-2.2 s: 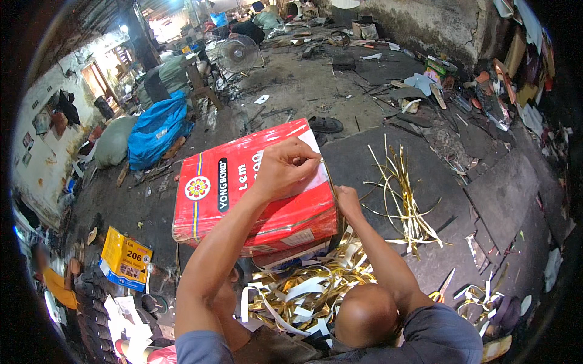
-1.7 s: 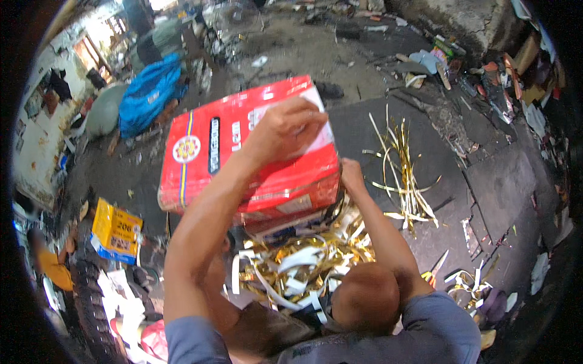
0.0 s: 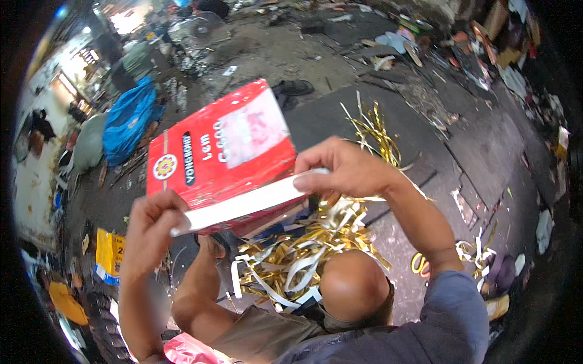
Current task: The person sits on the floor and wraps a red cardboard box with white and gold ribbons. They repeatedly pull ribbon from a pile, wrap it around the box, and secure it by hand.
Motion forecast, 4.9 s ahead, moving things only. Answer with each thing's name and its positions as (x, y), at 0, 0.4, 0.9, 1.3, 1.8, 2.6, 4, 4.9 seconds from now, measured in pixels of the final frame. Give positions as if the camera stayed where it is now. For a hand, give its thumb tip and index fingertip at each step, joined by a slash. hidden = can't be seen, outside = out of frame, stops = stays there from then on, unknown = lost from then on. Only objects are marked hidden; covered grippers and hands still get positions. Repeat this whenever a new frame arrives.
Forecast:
gold and white ribbon strip: (248, 204) (193, 167) (192, 170) (187, 169) (190, 167) (202, 162) (224, 160) (288, 117)
left hand: (180, 216)/(186, 217) (174, 161)/(163, 137) (271, 132)/(267, 126) (270, 134)/(268, 131) (270, 130)/(268, 128) (278, 124)/(279, 123) (279, 118)/(280, 119) (280, 119)/(281, 118)
right hand: (295, 185)/(299, 194) (267, 125)/(271, 117) (279, 128)/(278, 118) (282, 132)/(279, 123) (283, 122)/(285, 116) (290, 107)/(300, 121) (301, 139)/(303, 147) (282, 86)/(288, 100)

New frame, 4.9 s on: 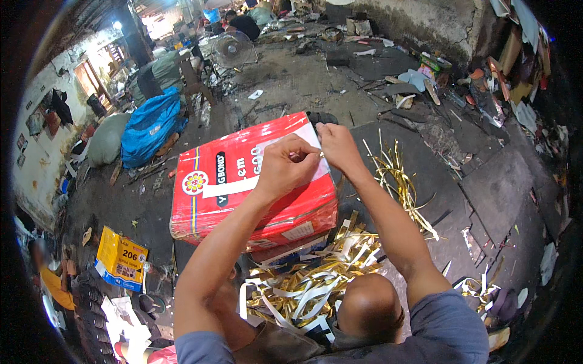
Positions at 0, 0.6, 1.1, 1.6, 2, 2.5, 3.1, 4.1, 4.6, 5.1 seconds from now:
gold and white ribbon strip: (320, 154) (331, 181) (329, 191) (331, 200) (340, 201) (398, 266) (392, 196) hidden hidden hidden
gold and white ribbon strip: hidden hidden hidden hidden hidden hidden hidden (301, 238) (215, 195) (222, 192)
left hand: (314, 156)/(315, 155) (315, 155)/(315, 154) (312, 154)/(314, 152) (305, 161)/(313, 154) (314, 174)/(322, 150) (408, 210)/(399, 210) (311, 287)/(303, 296) (252, 267)/(240, 242) (162, 201)/(158, 196) (308, 164)/(304, 156)
right hand: (316, 123)/(320, 137) (328, 185)/(324, 192) (330, 198)/(331, 205) (337, 203)/(337, 208) (356, 204)/(358, 208) (404, 160)/(407, 165) (429, 132)/(434, 136) (348, 239)/(345, 227) (306, 160)/(306, 159) (315, 159)/(317, 150)

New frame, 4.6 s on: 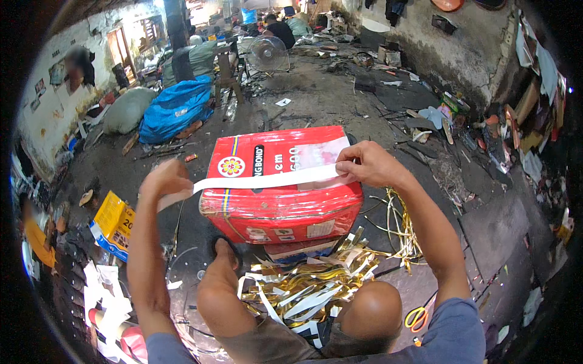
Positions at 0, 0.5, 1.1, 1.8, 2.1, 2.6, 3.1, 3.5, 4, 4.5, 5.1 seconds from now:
gold and white ribbon strip: (251, 182) (258, 181) (254, 178) (249, 178) (256, 181) (264, 180) (268, 182) (278, 184) (346, 169) (346, 198) (358, 187)
left hand: (192, 176)/(189, 171) (342, 172)/(339, 165) (342, 176)/(338, 172) (340, 172)/(336, 171) (348, 167)/(343, 165) (353, 166)/(349, 167) (349, 167)/(349, 167) (350, 167)/(350, 166) (350, 166)/(350, 166) (346, 167)/(344, 167) (346, 165)/(345, 167)
right hand: (341, 168)/(340, 168) (349, 169)/(352, 162) (353, 174)/(352, 168) (348, 169)/(355, 160) (350, 160)/(358, 170) (367, 152)/(363, 170) (354, 150)/(352, 161) (351, 168)/(349, 178) (350, 188)/(349, 196) (350, 223)/(349, 227) (353, 147)/(352, 160)

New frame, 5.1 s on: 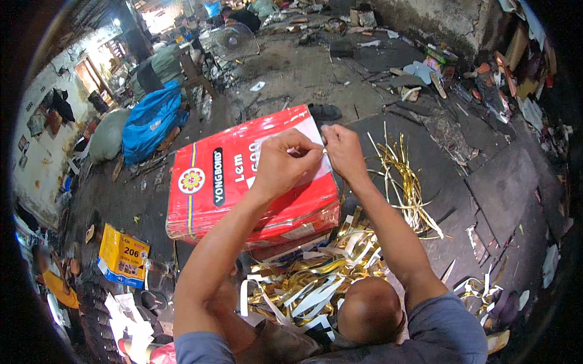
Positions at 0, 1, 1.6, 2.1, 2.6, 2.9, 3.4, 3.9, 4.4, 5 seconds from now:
gold and white ribbon strip: (335, 171) (337, 173) (367, 144) hidden hidden hidden hidden hidden hidden hidden
gold and white ribbon strip: hidden hidden hidden hidden hidden (308, 262) (228, 178) (211, 186) (209, 185) (209, 181)
left hand: (313, 150)/(312, 153) (312, 156)/(319, 149) (318, 169)/(323, 137) (323, 179)/(326, 140) (327, 254)/(344, 238) (323, 289)/(320, 256) (162, 207)/(162, 211) (302, 162)/(297, 145) (302, 162)/(302, 155) (306, 159)/(303, 154)
right hand: (321, 124)/(324, 139) (335, 166)/(336, 176) (383, 141)/(385, 149) (366, 255)/(359, 247) (314, 274)/(311, 260) (315, 269)/(313, 254) (305, 155)/(311, 160) (307, 157)/(308, 144) (314, 162)/(317, 154) (315, 157)/(317, 150)

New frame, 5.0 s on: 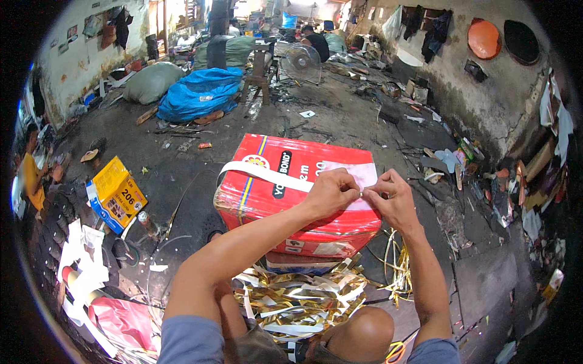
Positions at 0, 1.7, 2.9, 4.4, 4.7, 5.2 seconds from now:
gold and white ribbon strip: (267, 175) (281, 185) (361, 209) (361, 215) (360, 217) (366, 218)
left hand: (358, 195)/(355, 190) (365, 192)/(364, 192) (369, 191)/(365, 190) (365, 188)/(370, 186) (359, 192)/(366, 190) (361, 193)/(368, 189)
right hand: (367, 196)/(369, 191) (371, 178)/(367, 187) (350, 239)/(349, 242) (350, 214)/(343, 219) (352, 216)/(347, 220) (355, 219)/(350, 223)

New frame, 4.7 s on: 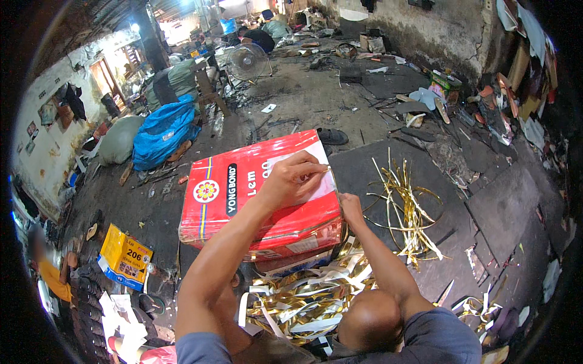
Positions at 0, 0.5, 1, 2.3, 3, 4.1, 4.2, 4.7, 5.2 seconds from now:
gold and white ribbon strip: (340, 196) (349, 194) (386, 164) hidden hidden hidden hidden hidden hidden
gold and white ribbon strip: hidden hidden hidden (301, 275) (296, 260) (234, 200) (220, 193) (226, 194) (228, 192)
left hand: (317, 176)/(324, 170) (320, 176)/(326, 169) (330, 181)/(334, 150) (305, 294)/(295, 276) (305, 303)/(302, 263) (197, 180)/(194, 161) (261, 176)/(259, 150) (311, 183)/(308, 174) (315, 181)/(313, 176)
right hand: (339, 194)/(336, 200) (345, 195)/(342, 200) (397, 160)/(401, 167) (314, 274)/(316, 269) (309, 266)/(306, 247) (310, 178)/(312, 173) (309, 179)/(310, 166) (325, 180)/(324, 169) (326, 179)/(325, 170)

